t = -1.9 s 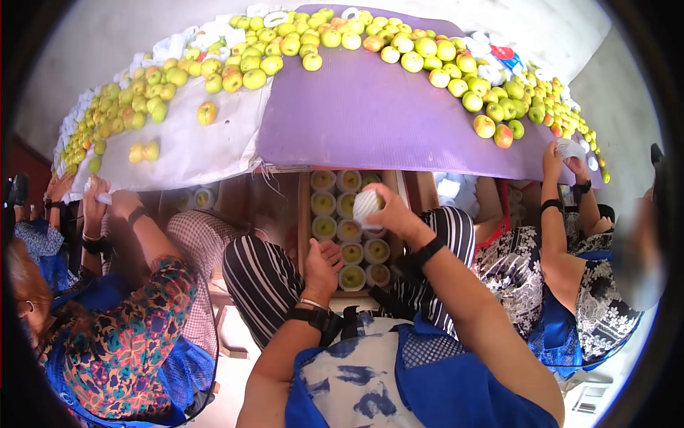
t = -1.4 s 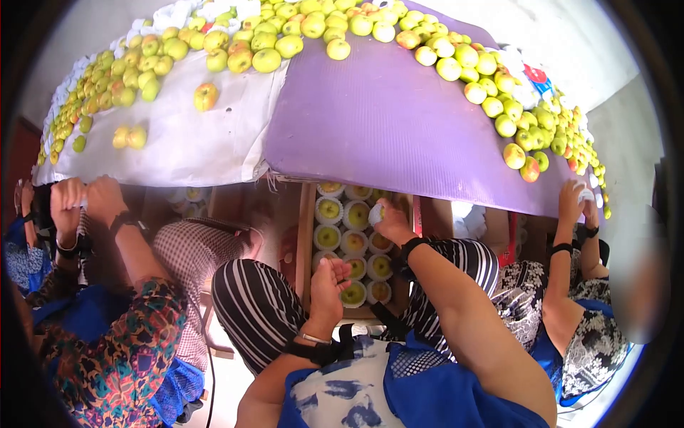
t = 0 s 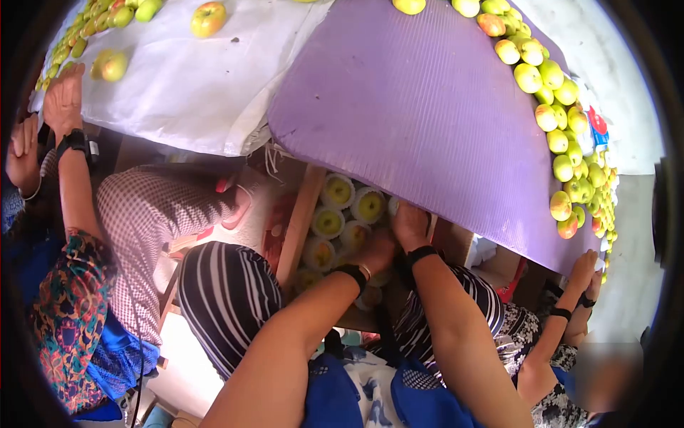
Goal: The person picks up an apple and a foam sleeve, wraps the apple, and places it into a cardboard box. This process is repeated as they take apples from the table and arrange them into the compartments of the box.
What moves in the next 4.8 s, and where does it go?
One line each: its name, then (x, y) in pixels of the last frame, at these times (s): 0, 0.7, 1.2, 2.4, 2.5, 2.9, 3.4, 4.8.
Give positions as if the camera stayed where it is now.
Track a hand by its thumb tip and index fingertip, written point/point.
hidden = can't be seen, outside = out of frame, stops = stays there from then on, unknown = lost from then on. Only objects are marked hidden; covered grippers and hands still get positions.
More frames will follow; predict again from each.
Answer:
green apple in white foam net: (397, 207) (391, 213) (390, 213) (390, 215) (390, 216) (391, 218) (391, 222) (444, 249)
left hand: (394, 242)/(394, 237) (390, 240)/(383, 229) (388, 251)/(390, 235) (394, 261)/(394, 244) (393, 259)/(394, 243) (392, 267)/(394, 244) (384, 233)/(381, 229) (379, 312)/(377, 313)
right hand: (399, 209)/(403, 190) (390, 209)/(395, 187) (386, 212)/(395, 190) (383, 219)/(393, 192) (380, 219)/(392, 193) (384, 223)/(393, 196) (396, 221)/(397, 201) (484, 277)/(485, 276)

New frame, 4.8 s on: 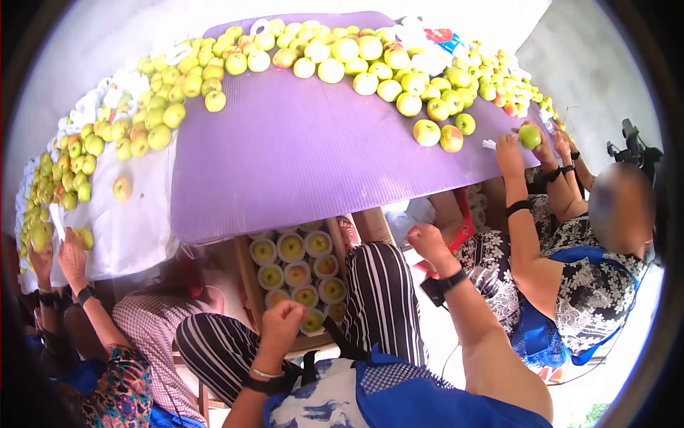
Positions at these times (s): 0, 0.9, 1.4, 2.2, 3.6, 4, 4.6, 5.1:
white foam net sleeve: hidden hidden (428, 259) (315, 352) (318, 340) (302, 350) (263, 366) (284, 361)
left hand: (300, 311)/(304, 313) (325, 328)/(318, 330) (325, 342)/(322, 340) (317, 358)/(311, 339) (301, 367)/(287, 367) (286, 376)/(300, 383) (236, 355)/(241, 334) (287, 366)/(279, 352)
right hand: (408, 238)/(412, 236) (402, 210)/(401, 205) (463, 257)/(458, 257) (329, 346)/(321, 338) (335, 309)/(337, 307) (333, 323)/(321, 321) (304, 369)/(292, 360) (290, 380)/(270, 346)

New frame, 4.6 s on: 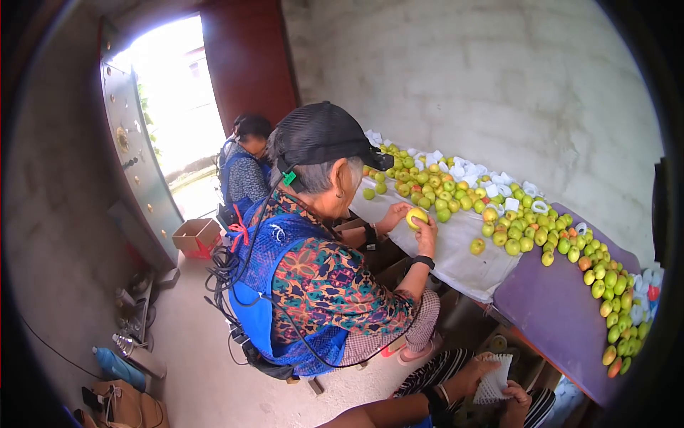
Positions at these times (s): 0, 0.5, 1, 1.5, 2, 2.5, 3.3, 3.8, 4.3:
white foam net sleeve: (493, 380) (506, 384) (504, 385) (506, 380) (497, 384) (495, 390) (506, 393) (512, 395) (513, 386)
left hand: (499, 362)/(503, 359) (510, 385)/(507, 380) (507, 375)/(504, 374) (506, 370)/(513, 369) (506, 380)/(510, 374) (512, 389)/(512, 388) (528, 402)/(504, 417) (541, 361)/(547, 364) (524, 380)/(526, 375)
right hand: (511, 393)/(505, 389) (498, 394)/(504, 376) (490, 402)/(490, 398) (491, 399)/(492, 387) (484, 407)/(485, 396) (473, 400)/(477, 392) (482, 395)/(488, 393) (500, 392)/(501, 395) (497, 395)/(506, 388)

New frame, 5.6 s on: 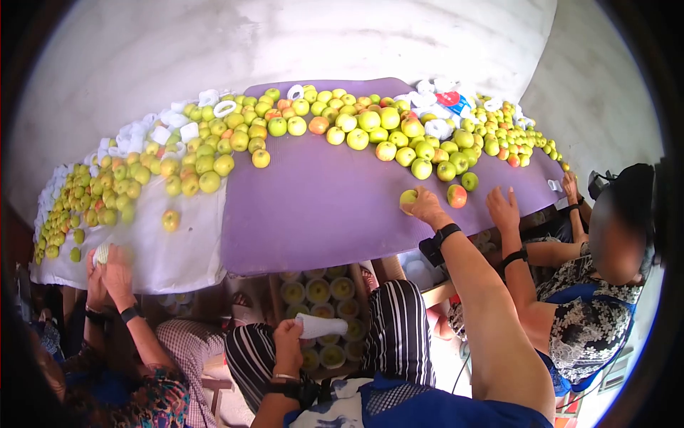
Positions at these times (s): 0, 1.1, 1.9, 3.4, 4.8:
yellow-green apple with red blush: (409, 200) (318, 337) (328, 329) (313, 333) (320, 339)
white foam net sleeve: (320, 326) (321, 350) (325, 333) (311, 324) (320, 339)
left hand: (299, 323)/(301, 321) (308, 327)/(305, 329) (313, 335)/(312, 335) (307, 336)/(298, 325) (311, 339)/(312, 325)
right hand: (408, 203)/(414, 190) (329, 337)/(312, 334) (327, 342)/(328, 317) (327, 330)/(325, 321) (329, 328)/(329, 321)

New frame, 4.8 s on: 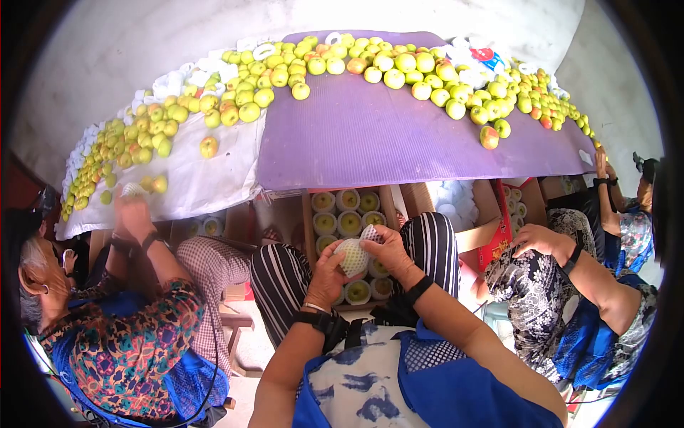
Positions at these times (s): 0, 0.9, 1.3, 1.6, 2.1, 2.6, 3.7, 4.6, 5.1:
yellow-green apple with red blush: (351, 257) (345, 244) (339, 242) (343, 244) (356, 257) (350, 251) (335, 248) (340, 235) (360, 199)
white foam net sleeve: (352, 256) (346, 242) (339, 243) (342, 245) (354, 260) (350, 255) (335, 251) (339, 238) (359, 200)
left hand: (342, 253)/(343, 242) (338, 251)/(339, 239) (323, 245)/(336, 234) (324, 246)/(334, 230) (343, 259)/(348, 240) (331, 254)/(340, 235) (316, 248)/(331, 235) (309, 250)/(327, 251) (313, 244)/(331, 246)
right hand: (361, 244)/(362, 237) (351, 256)/(342, 246) (347, 266)/(345, 259) (366, 247)/(369, 239) (367, 238)/(365, 238) (366, 239)/(360, 242) (353, 257)/(356, 256) (343, 249)/(336, 226) (364, 202)/(362, 186)

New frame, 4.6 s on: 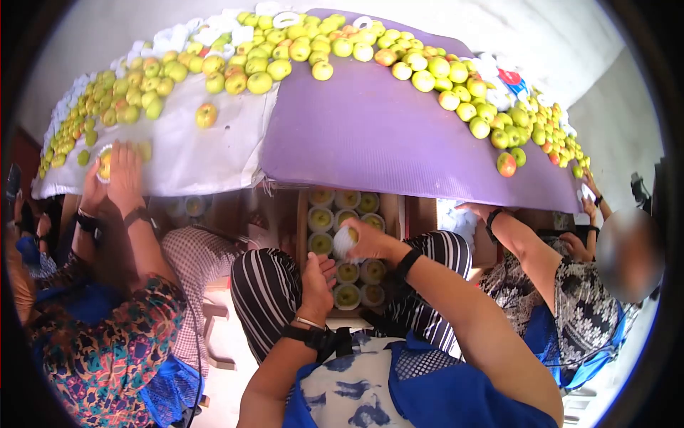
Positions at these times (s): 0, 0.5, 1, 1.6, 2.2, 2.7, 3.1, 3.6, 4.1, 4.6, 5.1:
yellow-green apple with red blush: (346, 240) (364, 199) hidden hidden hidden hidden hidden hidden hidden hidden hidden
white foam net sleeve: (344, 243) (362, 200) hidden hidden hidden hidden hidden hidden hidden hidden hidden
white foam net sleeve: hidden hidden hidden hidden hidden hidden hidden (446, 238) (448, 231) (358, 263) (358, 266)
left hand: (311, 254)/(329, 256) (318, 248)/(337, 252) (320, 246)/(338, 251) (327, 245)/(343, 251) (324, 254)/(338, 262) (330, 256)/(340, 265) (331, 256)/(339, 265) (343, 253)/(349, 263) (357, 257)/(362, 261) (354, 266)/(356, 257) (362, 277)/(365, 265)
right hand: (348, 257)/(342, 229) (368, 203)/(368, 186) (355, 197)/(356, 191) (351, 205)/(353, 202) (452, 234)/(448, 234) (465, 255)/(465, 252) (449, 255)/(446, 252) (453, 243)/(451, 243) (448, 235)/(460, 234) (363, 268)/(367, 256) (376, 265)/(373, 253)

